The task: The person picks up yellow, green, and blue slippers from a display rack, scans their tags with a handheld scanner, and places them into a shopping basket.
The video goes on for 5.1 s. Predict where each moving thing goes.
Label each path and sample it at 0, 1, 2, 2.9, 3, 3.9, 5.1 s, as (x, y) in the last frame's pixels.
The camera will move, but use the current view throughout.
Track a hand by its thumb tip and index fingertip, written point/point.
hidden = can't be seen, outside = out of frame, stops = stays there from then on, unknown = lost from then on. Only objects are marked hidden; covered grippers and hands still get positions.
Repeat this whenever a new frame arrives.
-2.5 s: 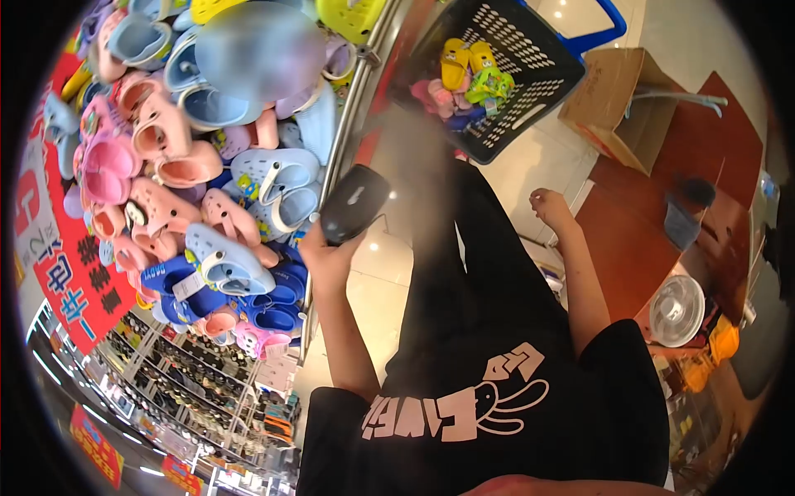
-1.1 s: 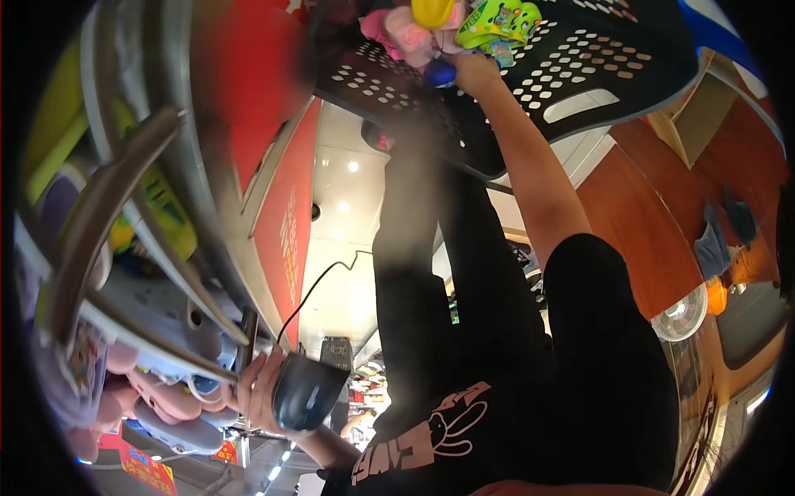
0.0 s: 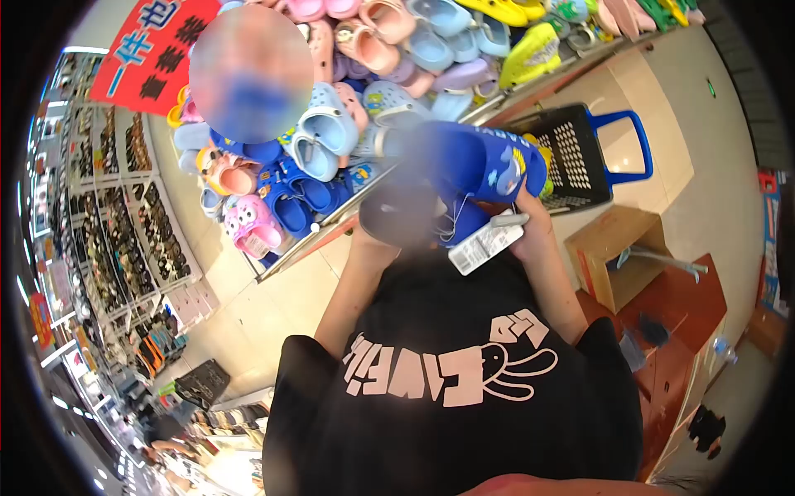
black handheld barcode scanner: (397, 211) (318, 236) (277, 240) (209, 239) (210, 237) (237, 175) (229, 245)
pair of dark blue slippers: (478, 174) (347, 172) (315, 202) (278, 211) (273, 204) (270, 145) (285, 146)
left hand: (382, 205)/(400, 186) (300, 234)/(305, 204) (291, 251)/(280, 220) (212, 251)/(214, 216) (214, 249)/(217, 219) (237, 185)/(240, 176) (235, 252)/(233, 236)
right hand: (521, 177)/(494, 168) (417, 138)/(378, 125) (332, 213)/(325, 196) (266, 219)/(267, 214) (255, 213)/(257, 207) (249, 169)/(242, 165) (263, 196)/(249, 184)

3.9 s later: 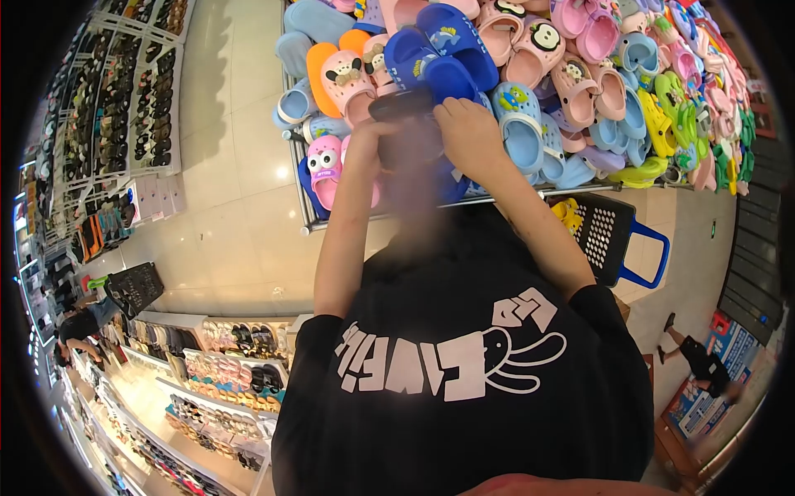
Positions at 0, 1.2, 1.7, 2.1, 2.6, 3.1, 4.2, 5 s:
black handheld barcode scanner: (400, 114) (354, 196) (400, 209) (527, 245) (598, 299) (629, 279) (627, 251) (644, 244)
black shopping basket with blue handle: (591, 236) (591, 236) (591, 236) (591, 236) (591, 236) (591, 236) (630, 251) (628, 256)
pair of dark blue slippers: (445, 105) (440, 114) (512, 185) stops
left hand: (397, 126)/(400, 116) (362, 211)/(363, 187) (409, 223)/(409, 199) (526, 262)/(528, 244) (595, 310)/(597, 298) (625, 290)/(625, 282) (627, 265)/(626, 256) (645, 254)/(642, 248)
right hand: (446, 128)/(443, 119) (429, 162)/(418, 138) (493, 236)/(489, 230) (536, 305)/(535, 308) (537, 347)/(531, 347) (530, 353)/(525, 355) (656, 270)/(657, 274) (643, 307)/(641, 313)

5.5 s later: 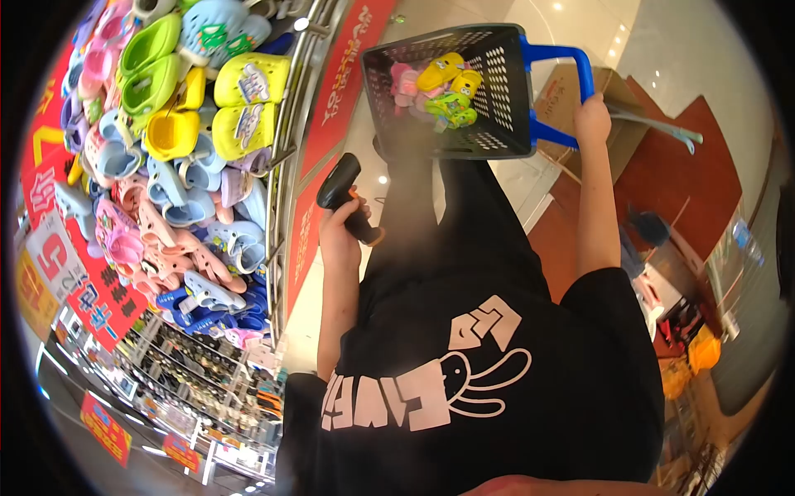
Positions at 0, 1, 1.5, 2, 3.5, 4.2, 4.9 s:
black handheld barcode scanner: (344, 191) (391, 197) (384, 194) (378, 191) (369, 190) (325, 218) (266, 253)
black shopping basket with blue handle: (452, 94) (463, 96) (465, 91) (467, 87) (476, 41) stops
pair of yellow cartoon-eyed slippers: (450, 76) (450, 76) (450, 76) (450, 76) (444, 73) (359, 209) (267, 335)
left hand: (356, 203)/(354, 189) (400, 211)/(398, 198) unknown
right hand: (582, 99)/(591, 103) (579, 55)/(578, 52) unknown

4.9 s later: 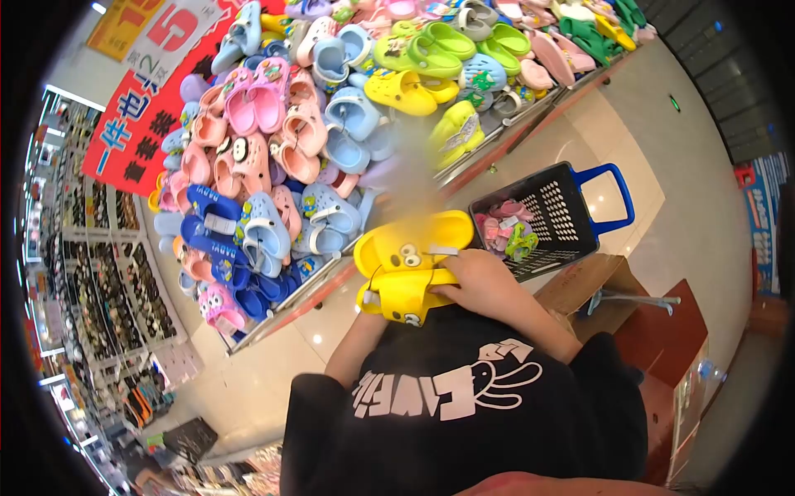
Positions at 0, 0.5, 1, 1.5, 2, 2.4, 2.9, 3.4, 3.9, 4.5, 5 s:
black handheld barcode scanner: (408, 225) (368, 210) (426, 167) (479, 131) (522, 104) (514, 79) (521, 83) (511, 128) (518, 174) (529, 222) (584, 234)
black shopping basket with blue handle: (534, 223) (534, 223) (534, 223) (534, 223) (534, 223) (534, 223) (534, 223) (534, 223) (534, 223) (534, 223) (567, 211)
pair of yellow cartoon-eyed slippers: (410, 265) (395, 258) (464, 226) (519, 161) (564, 60) (553, 42) stops
left hand: (392, 258)/(415, 243) (363, 282)/(388, 265) (433, 217)/(452, 208) (494, 150)/(503, 146) (522, 95)/(523, 98) (517, 84)/(519, 88) (523, 92)/(524, 94) (517, 137)/(514, 138) (521, 184)/(521, 181) (531, 229)/(531, 225) (589, 244)/(584, 239)
right hand: (438, 291)/(444, 269) (417, 275)/(407, 237) (484, 246)/(484, 213) (541, 174)/(540, 147) (574, 60)/(578, 54) (555, 39)/(565, 39) (563, 48)/(573, 42) (553, 189)/(549, 181) (558, 226)/(560, 227) (579, 289)/(578, 293) (651, 207)/(656, 207)

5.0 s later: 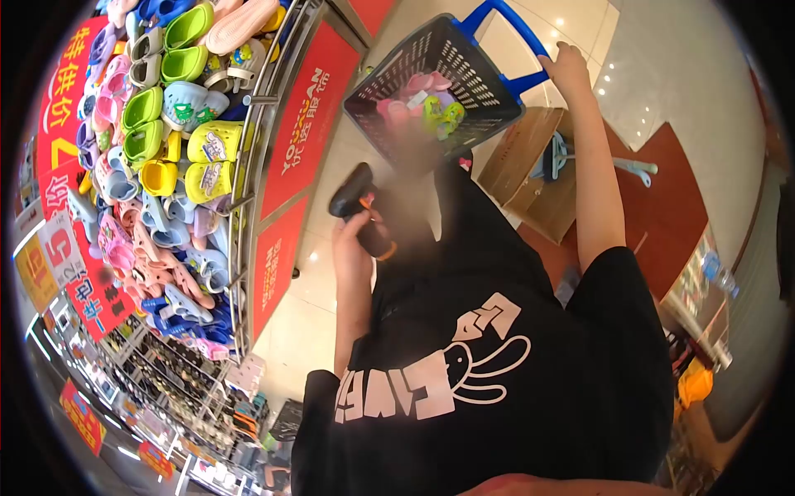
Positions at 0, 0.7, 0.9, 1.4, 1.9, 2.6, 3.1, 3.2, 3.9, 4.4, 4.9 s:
black handheld barcode scanner: (356, 201) (396, 214) (381, 218) (352, 253) (385, 238) (428, 160) (410, 77) (405, 65) outside outside outside
black shopping basket with blue handle: (435, 97) (432, 98) (433, 103) (424, 112) (426, 106) (436, 79) (440, 33) (443, 24) outside outside outside
left hand: (366, 214)/(366, 202) (408, 227)/(406, 213) (393, 235)/(393, 220) (359, 268)/(361, 249) (389, 253)/(388, 220) (422, 178)/(421, 164) (408, 84)/(402, 77) (408, 74)/(403, 68) outside outside outside
right hand: (539, 55)/(554, 50) (529, 75)/(540, 82) (533, 107)/(542, 115) (469, 185)/(463, 187) (465, 190)/(480, 177) (470, 171)/(472, 167) (464, 105)/(468, 104) (465, 90)/(468, 89) outside outside outside

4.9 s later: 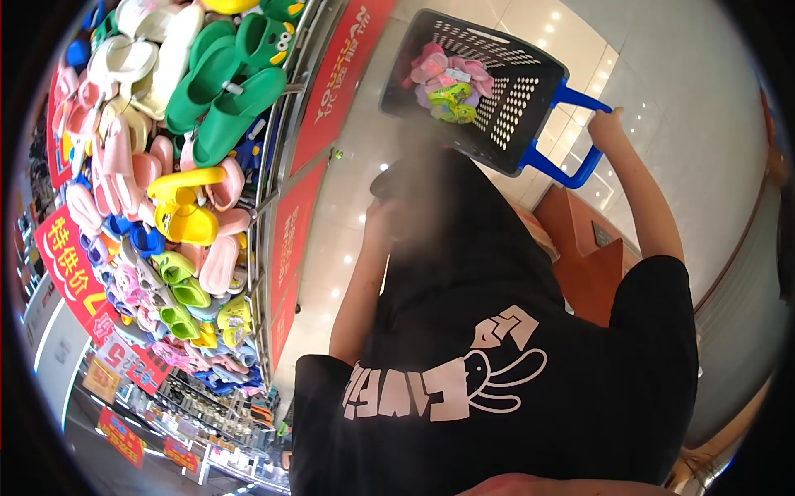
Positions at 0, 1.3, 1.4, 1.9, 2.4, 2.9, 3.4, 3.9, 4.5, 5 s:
black handheld barcode scanner: (390, 186) (384, 191) (389, 203) (339, 278) (275, 355) (268, 363) (240, 360) (222, 380) (181, 352) (168, 359)
black shopping basket with blue handle: (475, 94) (336, 213) (336, 213) (336, 213) (336, 213) (336, 213) (336, 213) (336, 213) hidden hidden
pair of lime green patterned clogs: (452, 103) (436, 80) (427, 94) (290, 307) (159, 326) (167, 331) (160, 351) (158, 345) (148, 361) (142, 366)
left hand: (399, 201)/(399, 193) (386, 187)/(392, 186) (395, 195)/(399, 195) (344, 280)/(346, 275) (271, 355)/(273, 350) (268, 364)/(267, 358) (239, 361)/(240, 355) (223, 383)/(218, 372) (187, 354)/(179, 344) (176, 364)/(168, 353)
right hand: (598, 135)/(597, 132) (466, 97)/(471, 96) (467, 96)/(470, 93) (337, 191)/(325, 183) (155, 345)/(138, 345) (162, 336)/(152, 333) (164, 344)/(157, 344) (161, 337)/(154, 336) (154, 351)/(147, 354) (152, 354)/(146, 359)

